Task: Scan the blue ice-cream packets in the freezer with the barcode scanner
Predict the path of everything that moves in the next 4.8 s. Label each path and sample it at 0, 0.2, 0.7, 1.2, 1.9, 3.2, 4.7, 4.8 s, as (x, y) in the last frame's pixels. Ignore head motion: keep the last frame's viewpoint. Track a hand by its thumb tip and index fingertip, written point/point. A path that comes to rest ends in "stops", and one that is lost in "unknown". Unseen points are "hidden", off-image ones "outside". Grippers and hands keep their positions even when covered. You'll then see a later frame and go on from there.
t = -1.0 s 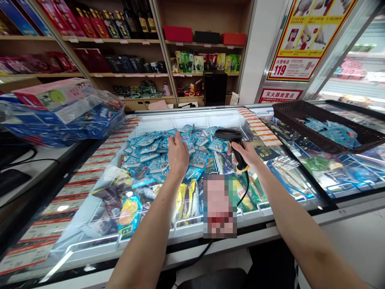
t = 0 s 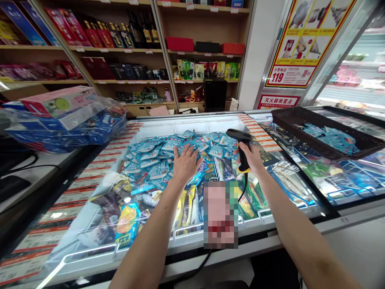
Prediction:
black and yellow barcode scanner: (242, 146) (239, 147) (237, 147) (238, 145) (237, 147) (228, 157) (238, 150) (238, 150)
blue ice-cream packet: hidden hidden hidden (209, 138) (201, 130) (191, 147) hidden hidden
left hand: (202, 158)/(200, 151) (205, 154)/(205, 146) (212, 135)/(211, 133) (210, 140)/(207, 134) (201, 134)/(197, 133) (190, 149)/(186, 149) (210, 161)/(212, 152) (208, 159)/(210, 152)
right hand: (240, 143)/(238, 147) (237, 143)/(235, 149) (235, 143)/(233, 149) (236, 142)/(233, 148) (234, 144)/(232, 150) (225, 160)/(225, 162) (235, 147)/(235, 153) (235, 146)/(235, 153)

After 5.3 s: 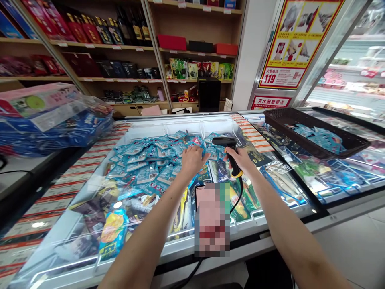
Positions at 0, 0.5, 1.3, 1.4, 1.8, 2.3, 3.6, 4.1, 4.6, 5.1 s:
black and yellow barcode scanner: (229, 152) (230, 151) (223, 156) (223, 156) (221, 157) (229, 151) (243, 145) (239, 146) (227, 154) (223, 156)
blue ice-cream packet: (211, 153) (208, 152) (189, 143) (189, 143) (190, 144) (190, 144) hidden hidden hidden hidden
blue ice-cream packet: hidden hidden hidden hidden hidden hidden hidden (215, 140) (205, 143) (195, 146)
left hand: (210, 155)/(204, 153) (209, 156)/(202, 152) (190, 146)/(188, 143) (190, 147)/(189, 143) (190, 147)/(190, 144) (190, 147)/(188, 141) (220, 143)/(223, 137) (217, 144)/(214, 138) unknown
right hand: (226, 148)/(226, 154) (226, 148)/(225, 154) (220, 155)/(221, 161) (220, 156)/(221, 161) (219, 158)/(220, 163) (228, 147)/(226, 153) (241, 139)/(238, 147) (238, 140)/(235, 147) (224, 150)/(224, 156) (219, 155)/(220, 160)

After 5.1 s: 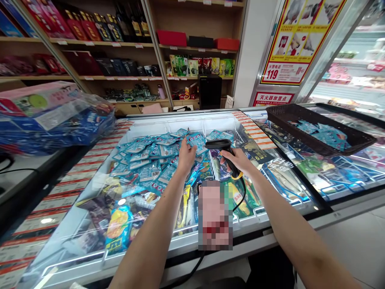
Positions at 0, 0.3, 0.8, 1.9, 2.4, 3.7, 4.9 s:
black and yellow barcode scanner: (226, 153) (224, 154) (223, 150) (224, 153) (228, 149) (236, 143) (229, 149)
blue ice-cream packet: hidden hidden hidden hidden hidden (212, 137) (197, 134)
left hand: (196, 147)/(193, 138) (196, 146)/(192, 138) (192, 144)/(187, 134) (193, 146)/(184, 134) (191, 147)/(192, 133) (212, 134)/(209, 137) (199, 140)/(195, 143)
right hand: (222, 152)/(222, 157) (221, 153)/(221, 157) (220, 148)/(221, 153) (221, 153)/(222, 158) (226, 147)/(225, 153) (234, 138)/(232, 145) (226, 146)/(226, 153)

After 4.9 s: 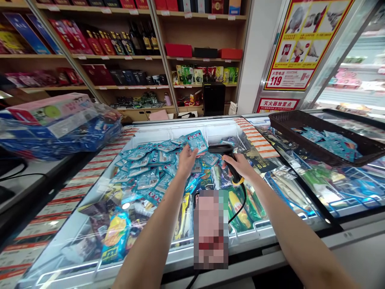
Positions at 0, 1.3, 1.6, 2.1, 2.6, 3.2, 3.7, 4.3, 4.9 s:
black and yellow barcode scanner: (227, 159) (233, 154) (236, 152) (240, 150) (241, 150) (233, 154) (227, 156) (225, 158) (237, 152)
blue ice-cream packet: hidden hidden hidden hidden (223, 149) (200, 145) (199, 147) (201, 149) (197, 150)
left hand: (198, 149)/(194, 151) (198, 149)/(185, 139) (210, 157)/(210, 152) (206, 155)/(208, 151) (226, 146)/(217, 147) (201, 151)/(194, 147) (201, 156)/(198, 154) (201, 157)/(198, 153) (196, 157)/(192, 145)
right hand: (224, 156)/(225, 163) (230, 150)/(229, 156) (234, 148)/(232, 154) (237, 145)/(236, 152) (238, 144)/(236, 151) (230, 151)/(229, 157) (225, 155)/(224, 160) (223, 158)/(222, 163) (236, 147)/(234, 154)

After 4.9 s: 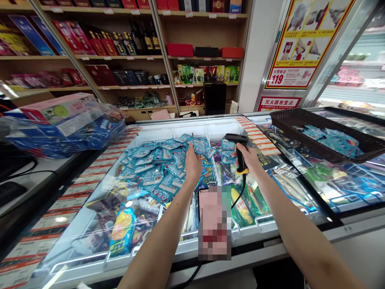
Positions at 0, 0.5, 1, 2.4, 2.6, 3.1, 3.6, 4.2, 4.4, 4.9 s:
black and yellow barcode scanner: (239, 149) (242, 148) (243, 147) (240, 147) (236, 149) (227, 154) (227, 154) (224, 156) (225, 155) (228, 155)
blue ice-cream packet: hidden hidden hidden (212, 135) (203, 143) (205, 146) (206, 147) (204, 146) (204, 146) (197, 151)
left hand: (199, 154)/(194, 142) (214, 160)/(215, 155) (216, 151)/(214, 150) (211, 142)/(208, 142) (204, 148)/(198, 149) (205, 152)/(200, 152) (205, 153)/(200, 153) (204, 153)/(200, 153) (204, 153)/(200, 152) (193, 156)/(192, 146)
right hand: (237, 144)/(235, 150) (240, 143)/(238, 149) (240, 142)/(239, 148) (237, 142)/(235, 149) (233, 146)/(231, 151) (225, 153)/(225, 159) (224, 153)/(224, 158) (222, 155)/(221, 161) (222, 154)/(222, 161) (225, 152)/(225, 157)

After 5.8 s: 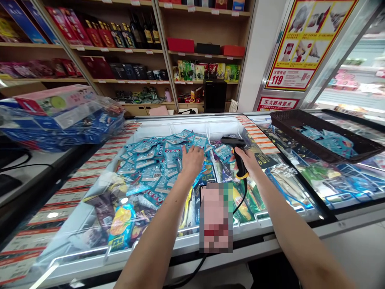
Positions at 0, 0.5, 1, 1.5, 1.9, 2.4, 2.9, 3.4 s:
black and yellow barcode scanner: (238, 152) (240, 150) (236, 152) (231, 155) (228, 156) (228, 156) (230, 154) (242, 150)
blue ice-cream packet: (223, 151) (226, 149) (209, 144) (208, 143) (209, 142) (209, 143) (203, 142) (200, 144)
left hand: (204, 156)/(205, 152) (227, 155)/(217, 148) (213, 151)/(204, 142) (210, 150)/(205, 148) (209, 152)/(207, 149) (209, 151)/(207, 150) (201, 148)/(200, 143) (191, 150)/(194, 150)
right hand: (236, 148)/(233, 154) (237, 146)/(235, 153) (232, 150)/(231, 156) (227, 154)/(227, 161) (225, 156)/(225, 163) (225, 156)/(224, 162) (228, 154)/(227, 160) (240, 146)/(238, 153)

